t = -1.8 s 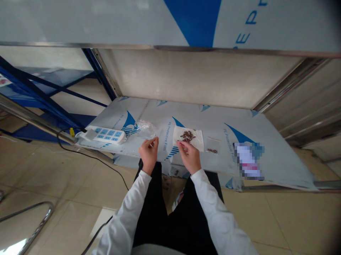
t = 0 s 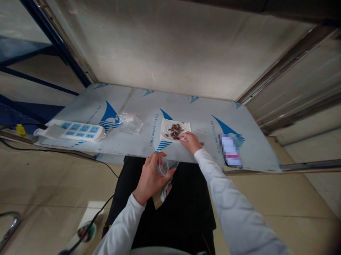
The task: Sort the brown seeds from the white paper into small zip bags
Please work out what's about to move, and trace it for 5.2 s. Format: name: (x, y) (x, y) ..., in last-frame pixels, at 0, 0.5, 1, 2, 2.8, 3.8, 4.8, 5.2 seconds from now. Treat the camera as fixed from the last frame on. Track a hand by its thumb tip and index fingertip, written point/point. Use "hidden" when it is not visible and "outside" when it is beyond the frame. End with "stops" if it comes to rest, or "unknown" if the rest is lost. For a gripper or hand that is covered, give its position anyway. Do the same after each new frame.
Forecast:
small clear zip bag: (164, 168) (162, 159) (166, 161) (156, 158) (162, 158) (153, 154) (166, 173) (168, 172)
left hand: (172, 168)/(165, 157) (171, 158)/(165, 149) (174, 161)/(172, 150) (166, 156)/(160, 148) (170, 157)/(167, 148) (163, 153)/(157, 146) (164, 154)/(165, 153) (165, 152)/(165, 152)
right hand: (181, 141)/(179, 138) (180, 136)/(178, 137) (167, 160)/(167, 160) (174, 137)/(175, 137) (163, 153)/(164, 151) (166, 137)/(165, 137) (174, 158)/(171, 156) (172, 154)/(169, 153)

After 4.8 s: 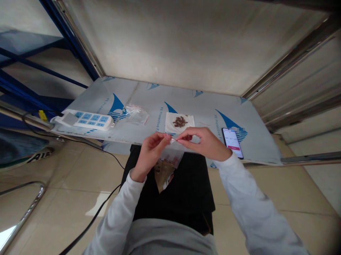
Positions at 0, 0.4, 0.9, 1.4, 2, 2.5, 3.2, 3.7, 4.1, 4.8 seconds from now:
small clear zip bag: (173, 150) (173, 150) (174, 149) (174, 153) (177, 154) (204, 132) stops
small clear zip bag: hidden hidden hidden hidden hidden hidden (153, 123) (165, 139) (175, 153) (165, 153)
left hand: (170, 138)/(171, 138) (171, 136)/(170, 137) (173, 137)/(172, 139) (176, 144)/(175, 145) (176, 144)/(179, 149) (155, 128)/(153, 126) (154, 130)/(153, 130) (169, 155)/(168, 153) (178, 156)/(181, 144) (172, 155)/(168, 148)
right hand: (179, 141)/(176, 140) (177, 138)/(174, 139) (176, 139)/(175, 139) (179, 148)/(179, 152) (182, 147)/(180, 150) (210, 123)/(211, 123) (173, 134)/(171, 133) (176, 142)/(176, 138) (181, 148)/(182, 145) (184, 124)/(183, 123)

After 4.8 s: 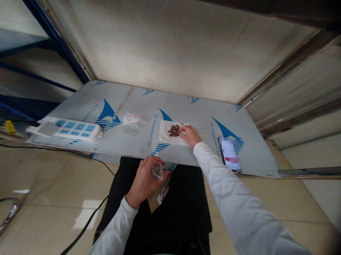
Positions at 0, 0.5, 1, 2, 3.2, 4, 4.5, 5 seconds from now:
small clear zip bag: (158, 170) (156, 168) (157, 165) (162, 171) (154, 169) (160, 174) (165, 177) (169, 181)
left hand: (165, 171)/(161, 164) (163, 168)/(160, 162) (164, 165)/(160, 157) (170, 173)/(168, 165) (161, 167)/(157, 161) (171, 177)/(165, 165) (164, 167)/(163, 168) (166, 173)/(167, 173)
right hand: (179, 133)/(178, 132) (175, 133)/(173, 133) (174, 134)/(173, 131) (164, 174)/(157, 173) (179, 133)/(180, 134) (163, 181)/(165, 183) (172, 174)/(171, 163) (171, 176)/(169, 174)

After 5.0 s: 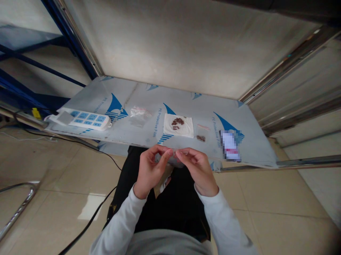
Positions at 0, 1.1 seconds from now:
small clear zip bag: (174, 159) (182, 163)
left hand: (172, 152)/(172, 153) (181, 158)/(183, 161)
right hand: (176, 154)/(175, 154) (186, 156)/(184, 161)

